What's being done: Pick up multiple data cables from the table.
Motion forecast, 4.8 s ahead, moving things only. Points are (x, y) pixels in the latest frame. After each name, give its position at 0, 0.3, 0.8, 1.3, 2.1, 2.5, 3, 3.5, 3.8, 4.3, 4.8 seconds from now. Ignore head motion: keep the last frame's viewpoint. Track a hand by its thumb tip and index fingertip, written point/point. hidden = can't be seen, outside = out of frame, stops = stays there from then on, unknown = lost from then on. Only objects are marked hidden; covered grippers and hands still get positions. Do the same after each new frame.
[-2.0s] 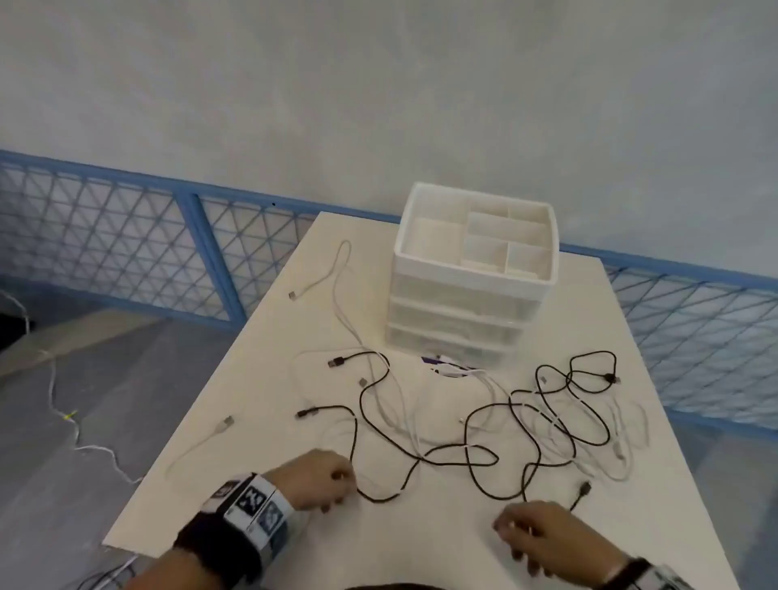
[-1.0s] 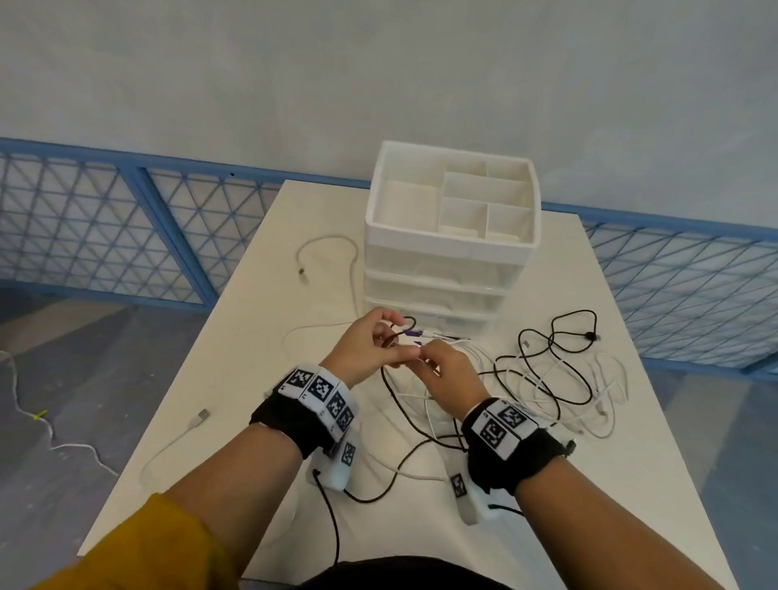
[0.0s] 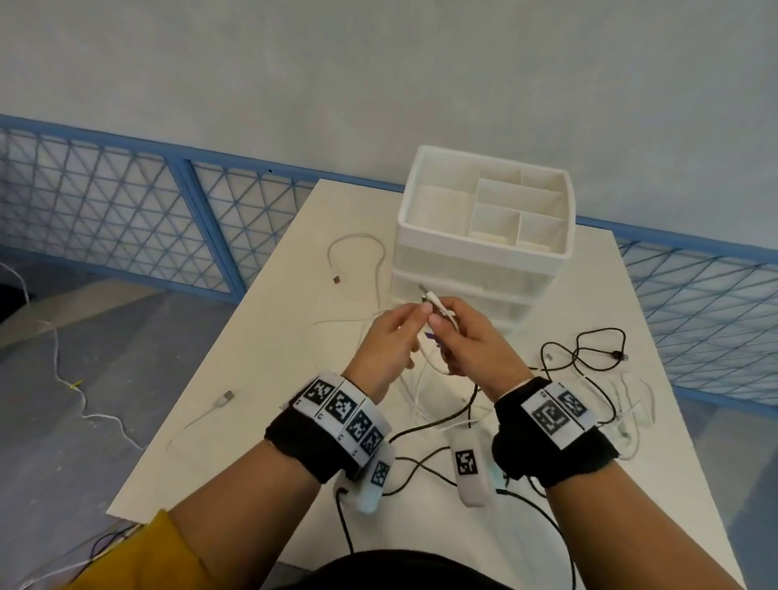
bunch of black and white data cables: (440, 353) (436, 374) (426, 390) (431, 381) (440, 358) (463, 368) (455, 371) (501, 377) (480, 391) (489, 397) (511, 387)
left hand: (428, 302)/(446, 309) (308, 331)/(310, 333) (305, 367)/(305, 367) (340, 348)/(356, 338) (405, 302)/(401, 302) (331, 293)/(343, 270) (407, 294)/(416, 302) (471, 326)/(491, 342) (455, 288)/(466, 306) (483, 329)/(492, 343) (480, 309)/(498, 329)
right hand: (430, 316)/(420, 308) (424, 310)/(427, 336) (409, 324)/(414, 342) (416, 336)/(405, 330) (435, 314)/(422, 322) (455, 318)/(447, 314) (475, 319)/(468, 335) (464, 369)/(453, 344) (539, 372)/(534, 381) (532, 380)/(529, 386) (539, 342)/(527, 349)

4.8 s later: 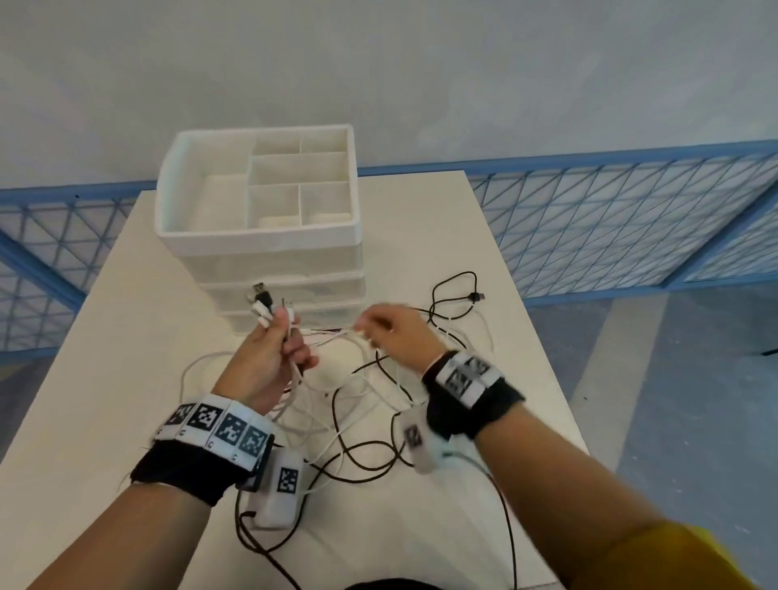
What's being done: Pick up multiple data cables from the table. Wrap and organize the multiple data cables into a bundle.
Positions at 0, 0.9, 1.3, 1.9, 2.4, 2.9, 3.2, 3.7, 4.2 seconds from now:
bunch of black and white data cables: (334, 377) (320, 394) (280, 361) (251, 396) (276, 331) (265, 307) (271, 290) (285, 275) (290, 261)
left hand: (280, 304)/(302, 321) (278, 318)/(283, 341) (280, 310)/(305, 298) (261, 317)/(266, 291) (299, 358)/(288, 364) (261, 299)/(241, 310) (264, 314)/(254, 325) (257, 315)/(245, 338) (265, 263)/(278, 272)
right hand: (359, 319)/(354, 328) (360, 323)/(364, 317) (290, 322)/(288, 326) (224, 358)/(217, 360) (252, 185)/(243, 216) (250, 337)/(278, 341) (288, 293)/(296, 312) (308, 269)/(320, 306) (260, 288)/(270, 289)

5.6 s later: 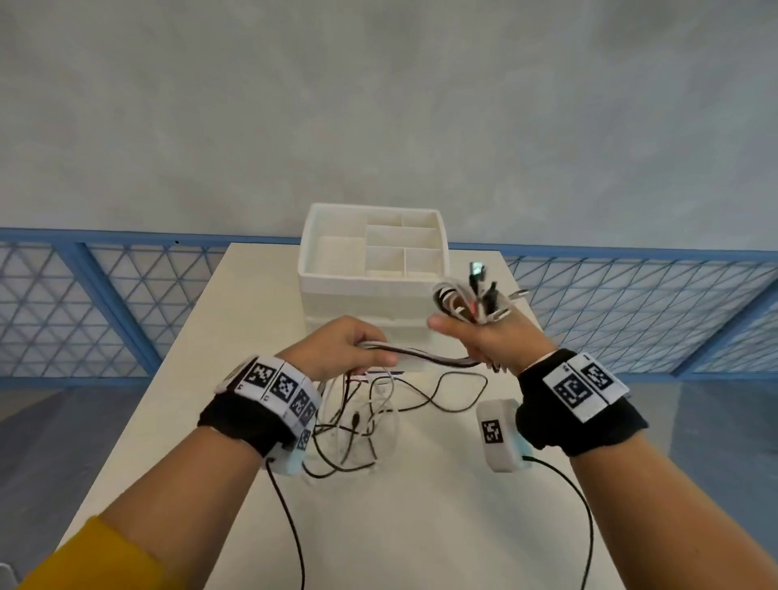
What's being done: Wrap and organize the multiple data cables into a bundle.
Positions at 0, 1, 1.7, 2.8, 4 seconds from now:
bunch of black and white data cables: (464, 310) (478, 306) (455, 317) (459, 288) (504, 298)
left hand: (400, 358)/(383, 367) (390, 401)/(364, 325) (422, 303)/(418, 319) (465, 379)/(463, 341) (413, 346)/(399, 369)
right hand: (425, 320)/(438, 325) (448, 312)/(455, 321) (415, 332)/(415, 330) (426, 282)/(441, 302) (466, 311)/(490, 310)

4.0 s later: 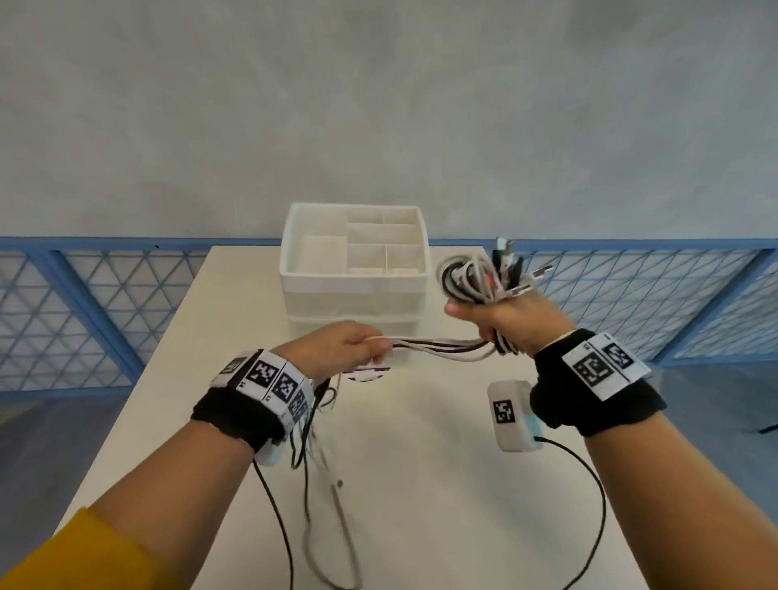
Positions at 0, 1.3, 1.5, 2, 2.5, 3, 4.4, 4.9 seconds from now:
bunch of black and white data cables: (480, 290) (475, 269) (478, 268) (477, 269) (472, 256) (504, 243) (441, 299) (520, 252)
left hand: (394, 340)/(381, 363) (351, 345)/(345, 310) (349, 323)/(355, 308) (339, 359)/(322, 355) (372, 339)/(362, 324) (346, 410)/(340, 414) (410, 257)/(402, 304) (311, 316)/(322, 325)
right hand: (444, 304)/(467, 301) (446, 283)/(458, 288) (451, 278)/(462, 287) (452, 280)/(464, 285) (444, 267)/(458, 271) (477, 253)/(492, 253) (408, 298)/(419, 317) (481, 248)/(494, 261)

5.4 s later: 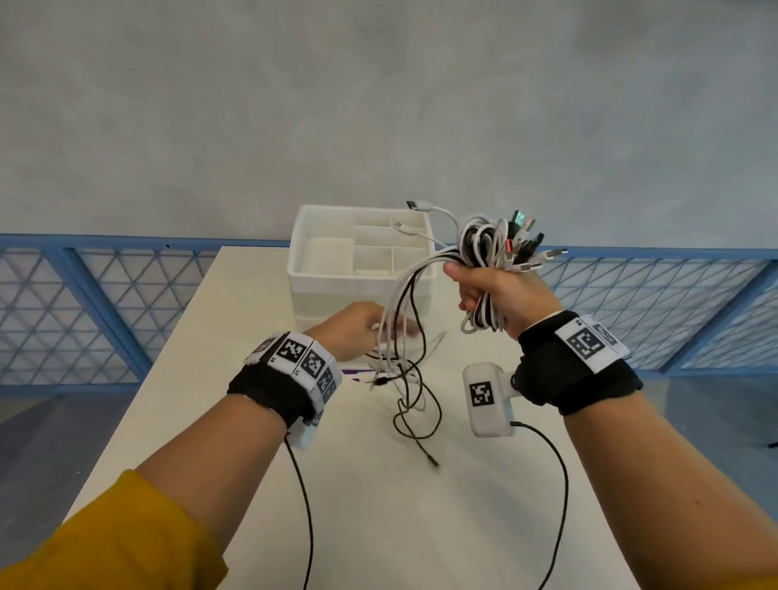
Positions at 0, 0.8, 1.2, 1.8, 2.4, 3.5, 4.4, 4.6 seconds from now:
bunch of black and white data cables: (486, 258) (504, 262) (520, 268) (492, 252) (496, 251) (479, 258) (442, 288) (435, 294)
left hand: (398, 330)/(419, 328) (406, 326)/(408, 339) (300, 329)/(292, 322) (305, 349)/(308, 353) (404, 377)/(429, 368) (437, 265)/(432, 238) (420, 266)/(422, 282) (420, 267)/(416, 279)
right hand: (445, 265)/(472, 282) (464, 270)/(483, 283) (484, 277)/(499, 284) (462, 258)/(479, 269) (460, 258)/(480, 269) (443, 266)/(469, 283) (401, 302)/(405, 300) (397, 314)/(405, 309)

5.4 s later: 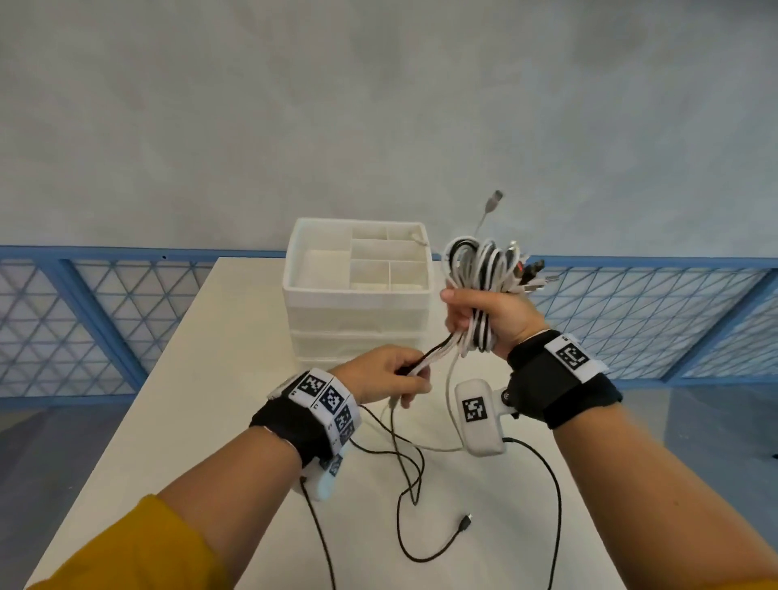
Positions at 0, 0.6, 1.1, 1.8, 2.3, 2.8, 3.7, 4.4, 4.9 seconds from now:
bunch of black and white data cables: (483, 280) (498, 277) (439, 339) (439, 320) (458, 303) (519, 274) (453, 325) (474, 310) (465, 310)
left hand: (434, 381)/(430, 382) (438, 374)/(440, 379) (431, 360)/(430, 330) (413, 317)/(418, 326) (429, 343)/(415, 320) (323, 374)/(328, 398) (401, 332)/(393, 338) (388, 345)/(390, 354) (398, 350)/(402, 358)
right hand: (437, 299)/(461, 308) (451, 299)/(474, 312) (419, 374)/(408, 343) (407, 345)/(404, 320) (420, 326)/(420, 318) (483, 297)/(487, 294) (420, 350)/(417, 323) (440, 330)/(445, 322) (432, 328)/(440, 317)

